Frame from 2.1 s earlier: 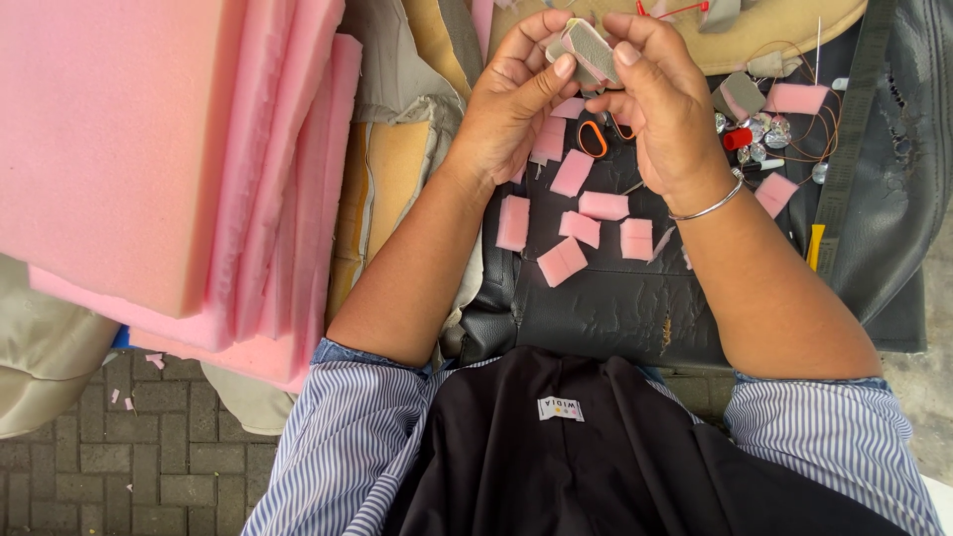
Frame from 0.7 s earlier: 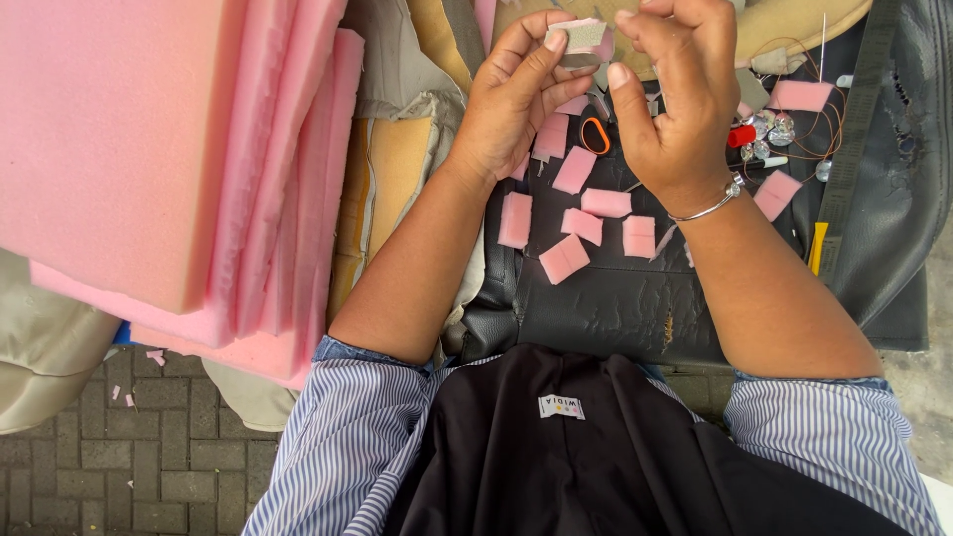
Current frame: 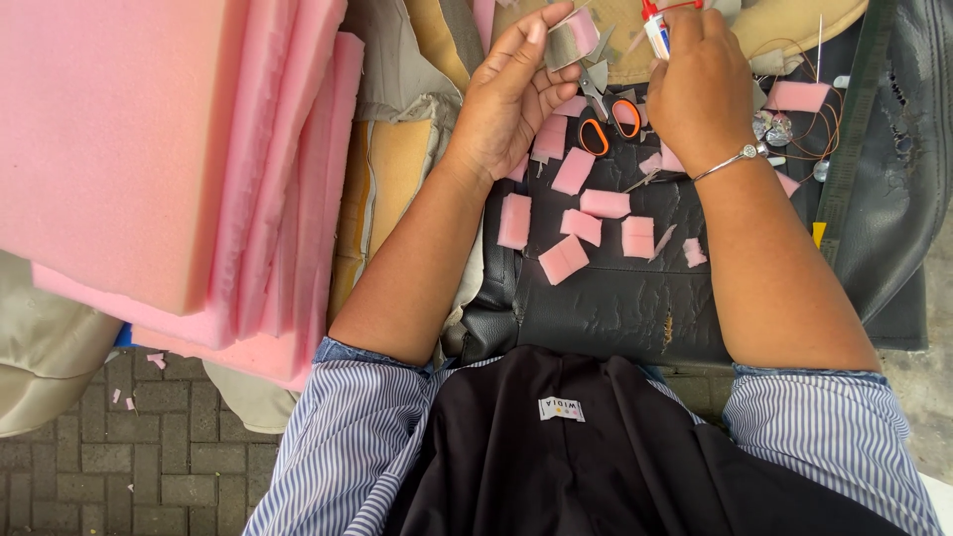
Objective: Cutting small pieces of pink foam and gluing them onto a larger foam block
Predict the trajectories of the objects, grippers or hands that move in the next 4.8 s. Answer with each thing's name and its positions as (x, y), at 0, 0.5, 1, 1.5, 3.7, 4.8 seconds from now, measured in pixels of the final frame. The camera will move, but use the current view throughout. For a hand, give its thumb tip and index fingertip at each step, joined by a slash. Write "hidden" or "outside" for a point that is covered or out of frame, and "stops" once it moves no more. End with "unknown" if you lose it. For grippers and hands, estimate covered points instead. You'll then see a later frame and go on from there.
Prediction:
small pink foam block wrapped in grey fabric: (570, 39) (557, 35) (558, 45) (561, 52) (563, 52) (568, 62)
white glue tube with red nozzle: (657, 34) (633, 42) (619, 56) (622, 48) (769, 45) hidden
left hand: (541, 32)/(565, 10) (537, 30)/(553, 8) (542, 33)/(557, 18) (546, 39)/(563, 26) (549, 43)/(564, 28) (556, 46)/(575, 36)
right hand: (664, 68)/(667, 18) (642, 60)/(640, 16) (642, 63)/(625, 33) (643, 59)/(632, 28) (734, 14)/(755, 21) (620, 85)/(589, 45)

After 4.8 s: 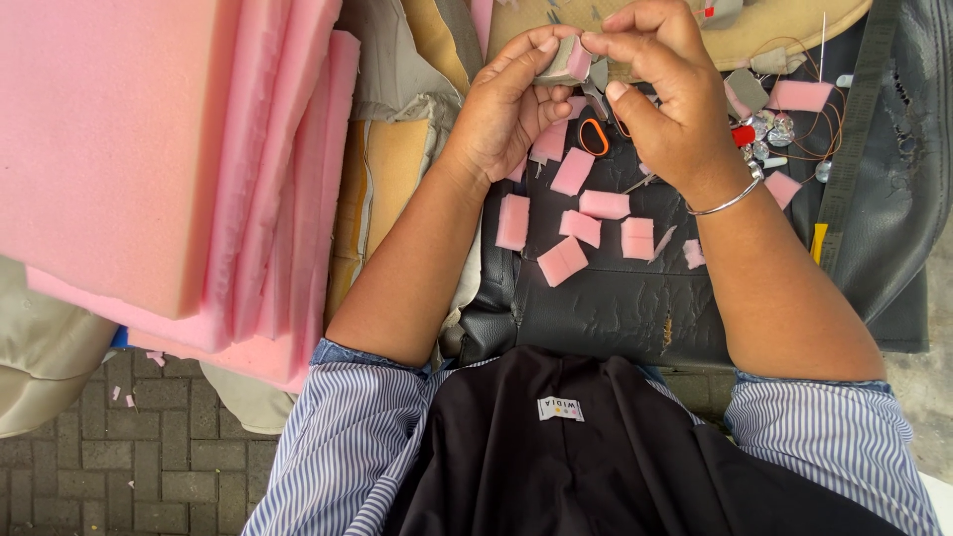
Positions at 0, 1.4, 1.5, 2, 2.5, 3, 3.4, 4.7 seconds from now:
small pink foam block wrapped in grey fabric: (566, 61) (580, 54) (581, 59) (567, 60) (512, 46) (522, 47) (572, 68) (569, 66)
small grey fabric scrap: hidden hidden hidden hidden (648, 57) (612, 51) (609, 39) (593, 61)
left hand: (553, 45)/(573, 34) (559, 53)/(582, 22) (563, 51)/(587, 25) (557, 54)/(566, 36) (503, 25)/(495, 17) (510, 29)/(504, 22) (560, 58)/(575, 36) (557, 57)/(572, 33)
right hand: (618, 85)/(587, 44) (598, 80)/(608, 35) (602, 72)/(614, 41) (617, 82)/(610, 33) (646, 64)/(629, 46) (622, 57)/(635, 53) (630, 42)/(636, 47) (612, 65)/(611, 65)

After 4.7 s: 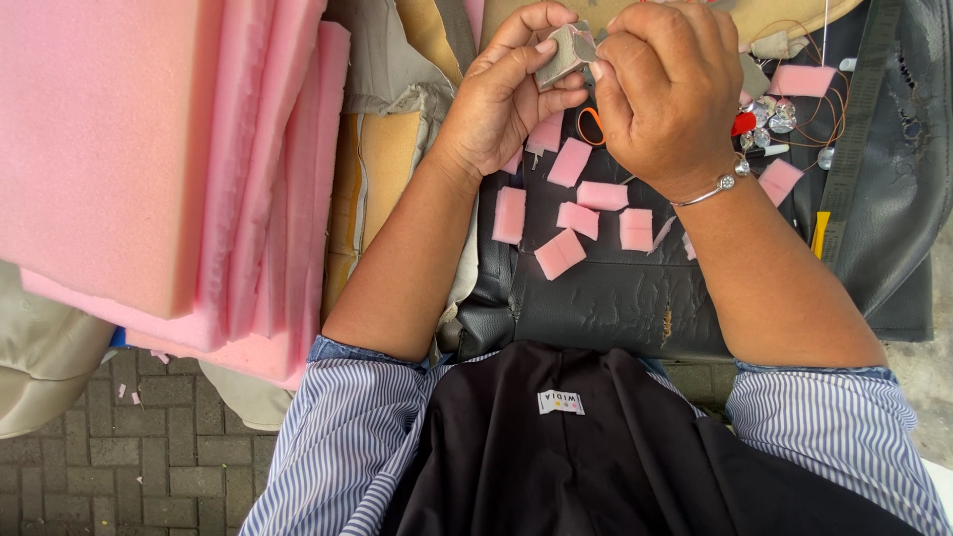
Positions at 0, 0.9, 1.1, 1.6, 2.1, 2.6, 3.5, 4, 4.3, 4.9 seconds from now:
small pink foam block wrapped in grey fabric: (564, 54) (547, 34) (541, 34) (537, 40) (536, 38) (533, 34) (526, 27) stops
white glue tube with red nozzle: hidden (653, 28) (647, 21) (599, 40) (597, 49) (608, 45) (602, 38) (599, 47) outside (620, 54)
small grey fabric scrap: (590, 48) (612, 88) stops
left hand: (552, 44)/(568, 19) (532, 31)/outside (528, 29)/(541, 2) (528, 23)/(541, 9) (524, 24)/(538, 6) (519, 20)/(531, 2) (512, 16)/outside (500, 11)/outside (505, 14)/outside (502, 15)/(509, 6)
right hand: (608, 52)/(607, 51) (663, 62)/(670, 12) (647, 40)/outside (641, 48)/(609, 17) (638, 48)/(602, 25) (630, 60)/(618, 17) (628, 52)/(612, 12) (623, 54)/(607, 30) (670, 16)/outside (650, 54)/outside

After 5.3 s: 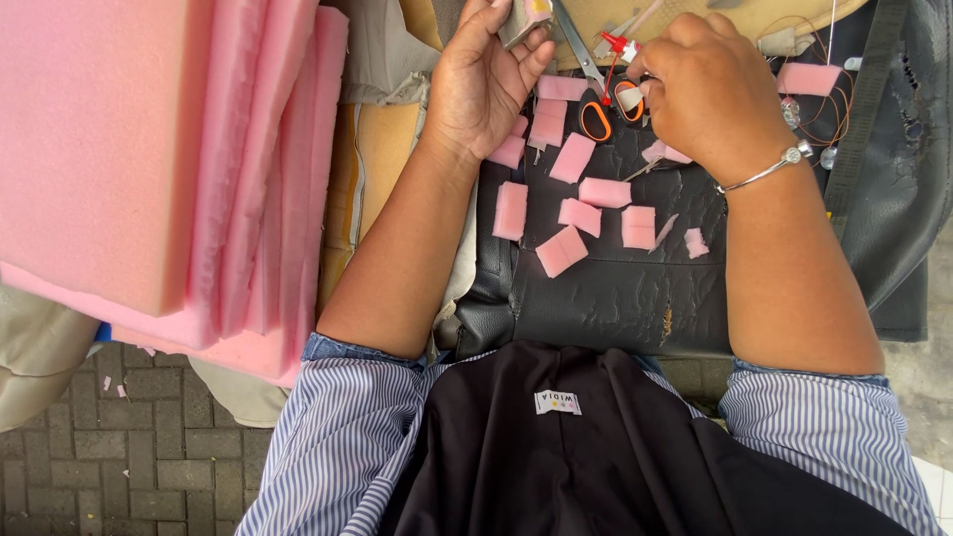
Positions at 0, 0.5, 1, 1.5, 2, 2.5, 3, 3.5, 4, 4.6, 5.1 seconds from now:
small pink foam block wrapped in grey fabric: (526, 16) (535, 19) (565, 38) (568, 45) (570, 44) (567, 39) (567, 41) (572, 46) (573, 47) (548, 15) (541, 9)
scissors with orange and black handles: (600, 91) (600, 91) (600, 91) (600, 91) (600, 91) (600, 91) (600, 91) (600, 91) (600, 91) (604, 78) (615, 63)
left hand: (507, 6)/outside (519, 8)/(522, 7) (553, 24)/(567, 5) (560, 27)/(576, 11) (561, 29)/(575, 13) (552, 25)/(565, 5) (553, 26)/(566, 9) (562, 31)/(574, 17) (563, 31)/(576, 23) (530, 6)/outside (520, 1)/outside
right hand: (655, 86)/(639, 73) (644, 76)/(657, 66) (633, 25)/(631, 33) (621, 33)/(614, 43) (622, 47)/(596, 25) (624, 52)/(596, 27) (628, 51)/(600, 25) (601, 44)/(600, 7) (593, 55)/(596, 11) (618, 108)/(649, 68) (642, 97)/(614, 50)

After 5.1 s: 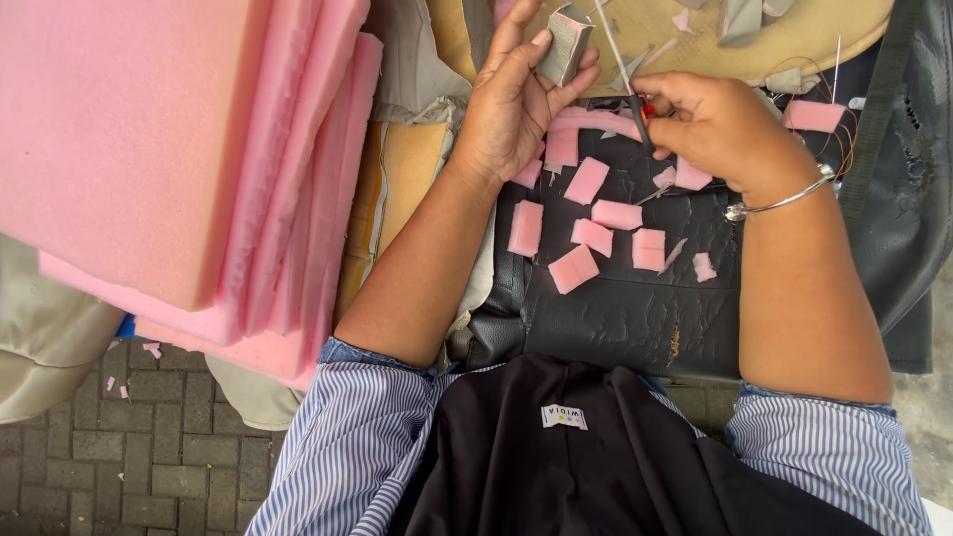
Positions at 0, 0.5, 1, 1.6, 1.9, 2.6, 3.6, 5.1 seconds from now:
small pink foam block wrapped in grey fabric: (564, 46) (560, 48) (565, 63) (578, 57) (578, 45) (553, 25) (547, 31) (573, 58)
scissors with orange and black handles: (633, 98) (651, 67) (618, 70) (662, 61) (660, 63) (645, 58) (600, 63) (608, 119)
left hand: (545, 38)/outside (547, 35)/(550, 14) (553, 42)/(563, 30) (554, 46)/(560, 36) (550, 41)/(543, 36) (541, 36)/(537, 40) (547, 37)/(544, 26) (567, 57)/(578, 31)
right hand: (656, 129)/(630, 85) (655, 96)/(644, 51) (633, 109)/(624, 66) (653, 76)/(654, 34) (649, 84)/(654, 36) (624, 85)/(647, 46) (604, 105)/(613, 54) (585, 109)/(598, 32)

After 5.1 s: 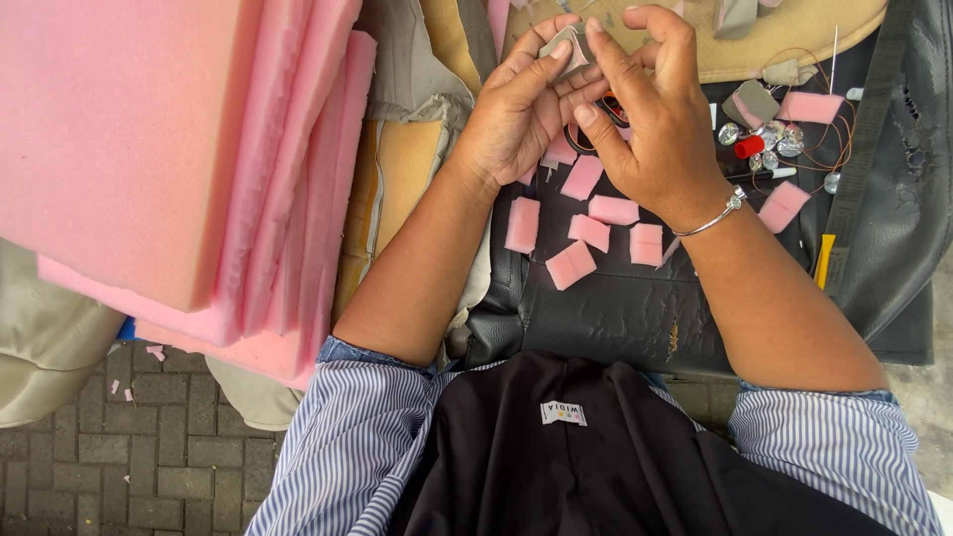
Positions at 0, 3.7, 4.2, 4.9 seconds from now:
scissors with orange and black handles: (602, 116) (602, 116) (591, 110) (587, 150)
beige upholstery fabric sheet: (411, 71) (411, 71) (436, 84) (459, 115)
left hand: (562, 49)/(573, 22) (504, 17)/(462, 76) (475, 147)/(455, 82) (468, 43)/(461, 34)
right hand: (582, 101)/(593, 22) (683, 163)/(673, 109) (597, 133)/(600, 79) (601, 151)/(569, 114)

